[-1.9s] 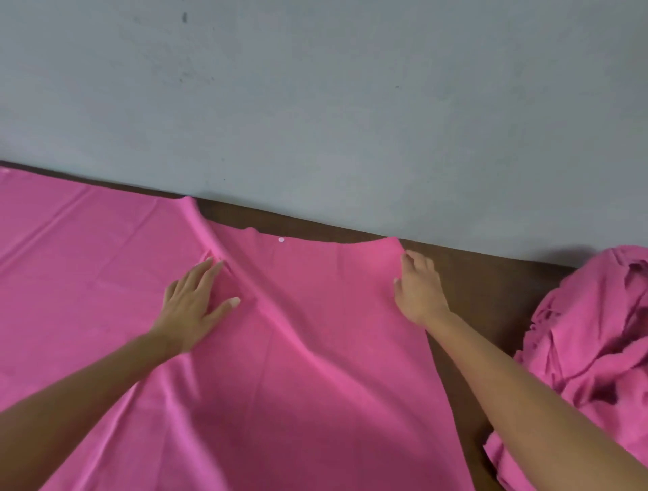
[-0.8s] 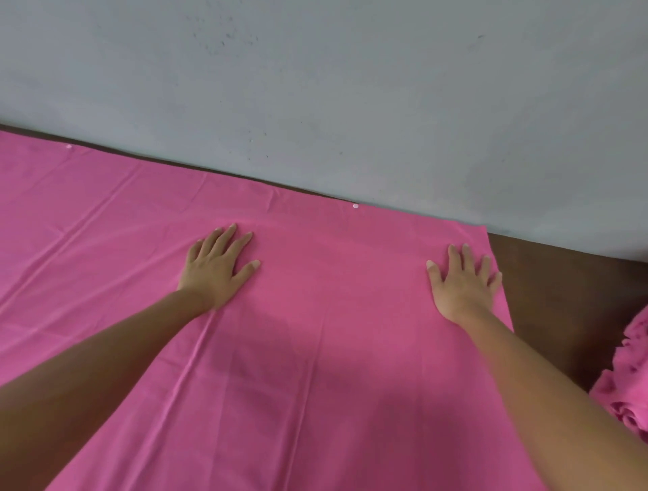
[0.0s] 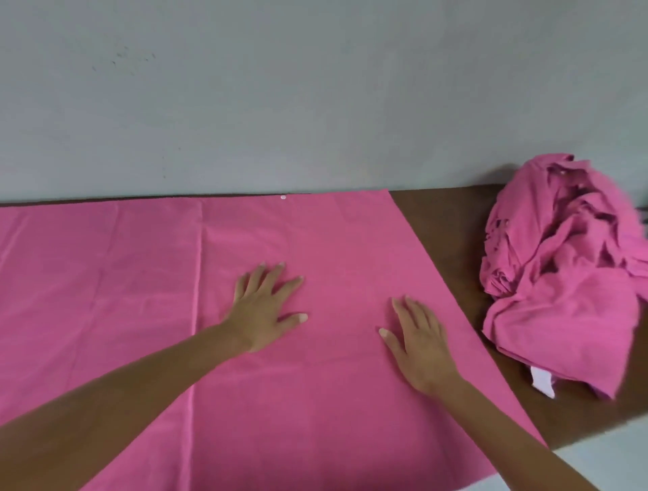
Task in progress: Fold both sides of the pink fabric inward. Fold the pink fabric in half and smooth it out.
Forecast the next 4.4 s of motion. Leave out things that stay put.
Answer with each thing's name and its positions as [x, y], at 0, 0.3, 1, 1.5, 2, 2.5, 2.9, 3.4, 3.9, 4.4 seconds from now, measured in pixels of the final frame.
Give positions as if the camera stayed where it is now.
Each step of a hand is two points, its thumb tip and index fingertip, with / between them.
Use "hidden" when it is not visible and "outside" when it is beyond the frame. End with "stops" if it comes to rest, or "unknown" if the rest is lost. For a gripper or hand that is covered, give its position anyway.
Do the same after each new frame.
large pink fabric sheet: [192, 334] [192, 334] [192, 334] [192, 334] [321, 338] [271, 349] [204, 358] [113, 403] outside outside
left hand: [306, 312]/[300, 273] [305, 311]/[301, 274] [396, 310]/[400, 291] [437, 278]/[443, 272] [427, 274]/[434, 281] [384, 285]/[388, 286] [317, 307]/[315, 308] [213, 332]/[207, 330] outside/[11, 397] outside
right hand: [387, 326]/[396, 299] [439, 404]/[449, 364] [478, 435]/[494, 403] [539, 442]/[539, 427] [539, 444]/[538, 448] [496, 486]/[491, 487] outside outside outside outside

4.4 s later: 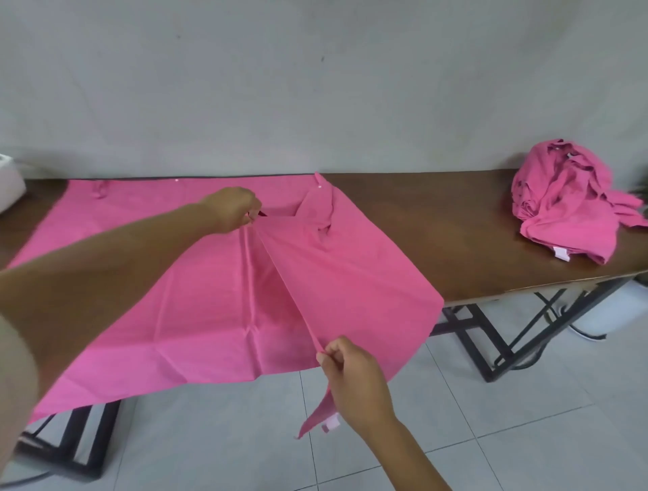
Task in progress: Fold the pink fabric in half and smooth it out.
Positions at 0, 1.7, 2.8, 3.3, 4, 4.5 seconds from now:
large pink fabric sheet: [238, 289] [194, 294] [207, 298] [200, 305] [189, 300] [188, 294]
left hand: [244, 220]/[248, 220] outside [46, 283]/[53, 251] [124, 241]/[130, 239] [84, 207]/[83, 210] [55, 207]/[47, 207]
right hand: [320, 355]/[328, 366] outside [62, 322]/[70, 318] [142, 239]/[141, 237] [141, 203]/[144, 201] [77, 180]/[89, 192]

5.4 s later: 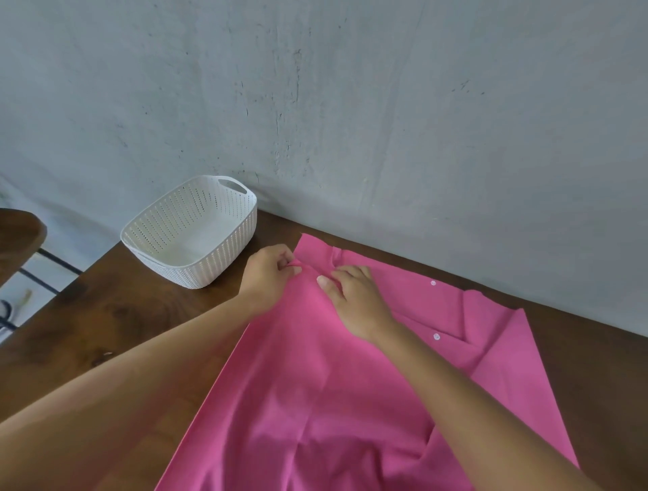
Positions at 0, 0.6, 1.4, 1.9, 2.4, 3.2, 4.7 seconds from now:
large pink fabric sheet: [354, 385] [356, 382] [362, 420] [363, 449] outside [355, 458] outside
left hand: [298, 269]/[294, 271] [316, 251]/[312, 254] [301, 277]/[295, 282] [279, 309]/[273, 314] [271, 333]/[264, 342] [274, 339]/[266, 346] [238, 319]/[233, 325]
right hand: [322, 277]/[332, 272] [370, 240]/[359, 267] [430, 324]/[432, 322] [462, 361]/[470, 361] outside [447, 316]/[435, 305] outside

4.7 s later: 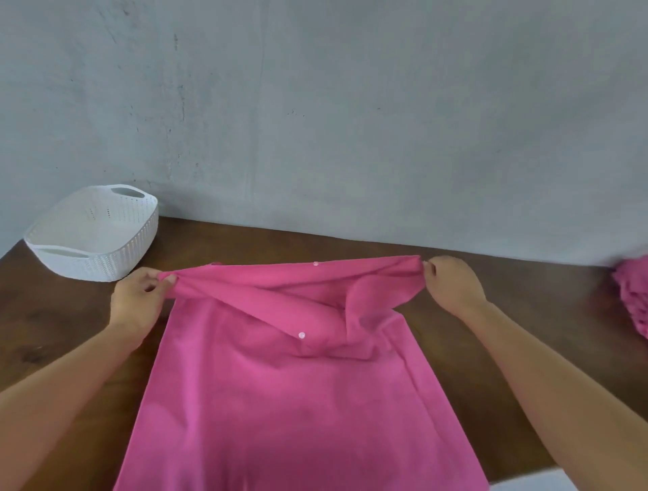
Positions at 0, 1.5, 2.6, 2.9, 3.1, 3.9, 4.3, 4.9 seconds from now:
large pink fabric sheet: [299, 380] outside outside outside hidden outside outside outside
left hand: [176, 277]/[172, 283] [137, 464]/[126, 469] outside outside outside outside outside [152, 472]/[143, 475]
right hand: [429, 263]/[433, 282] [612, 468]/[582, 447] outside outside outside outside outside [550, 432]/[540, 440]

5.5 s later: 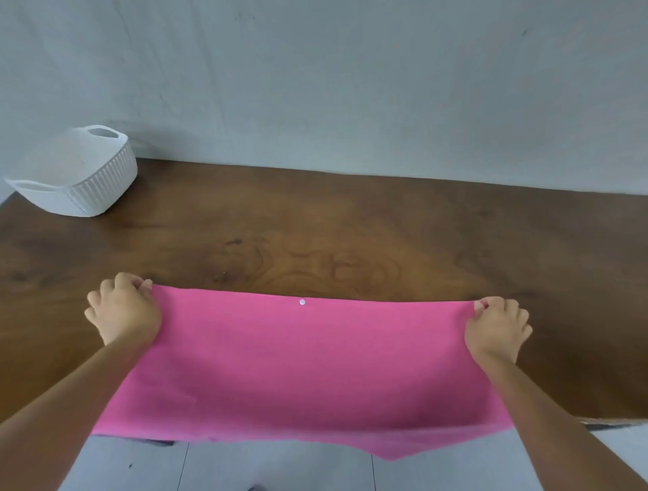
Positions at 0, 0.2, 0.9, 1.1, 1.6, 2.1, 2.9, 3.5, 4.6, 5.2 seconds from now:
large pink fabric sheet: [304, 370] [304, 363] [312, 296] [315, 275] [316, 245] [318, 238] [321, 273] stops
left hand: [142, 285]/[139, 289] [154, 261]/[153, 266] [188, 201]/[185, 205] [197, 186]/[194, 190] [209, 166]/[203, 168] [215, 161]/[210, 163] [333, 210]/[314, 202] [376, 239]/[364, 219] [373, 243]/[363, 223] [434, 263]/[434, 252]
right hand: [483, 309]/[483, 310] [474, 286]/[475, 289] [453, 225]/[455, 228] [450, 211]/[451, 214] [437, 185]/[442, 186] [435, 179]/[441, 182] [422, 193]/[429, 185] [441, 242]/[441, 224] [506, 423]/[539, 398] [509, 414]/[537, 397]

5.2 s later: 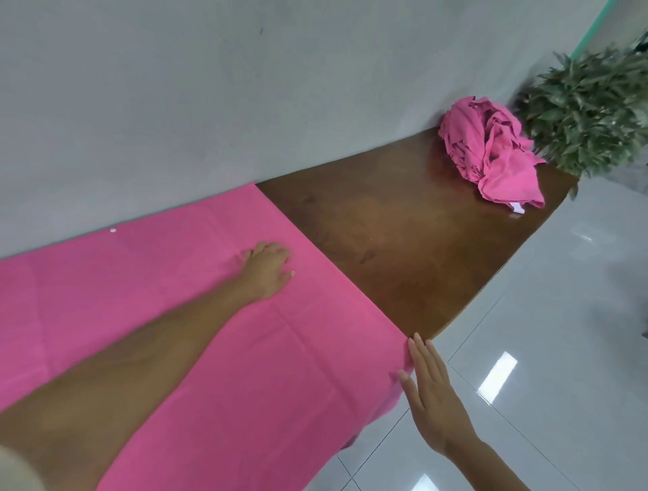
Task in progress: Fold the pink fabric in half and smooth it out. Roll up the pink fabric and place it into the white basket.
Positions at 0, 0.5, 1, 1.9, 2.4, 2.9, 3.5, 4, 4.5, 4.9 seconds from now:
large pink fabric sheet: [192, 344] [221, 342] [239, 333] [138, 400] [100, 482] outside outside outside outside outside
left hand: [292, 271]/[288, 259] [317, 255]/[322, 254] [314, 252]/[312, 252] [224, 283]/[218, 281] [77, 362]/[76, 362] outside outside outside outside outside
right hand: [402, 368]/[412, 337] [406, 345]/[410, 345] [409, 339]/[413, 343] [344, 439]/[366, 458] outside outside outside outside outside outside

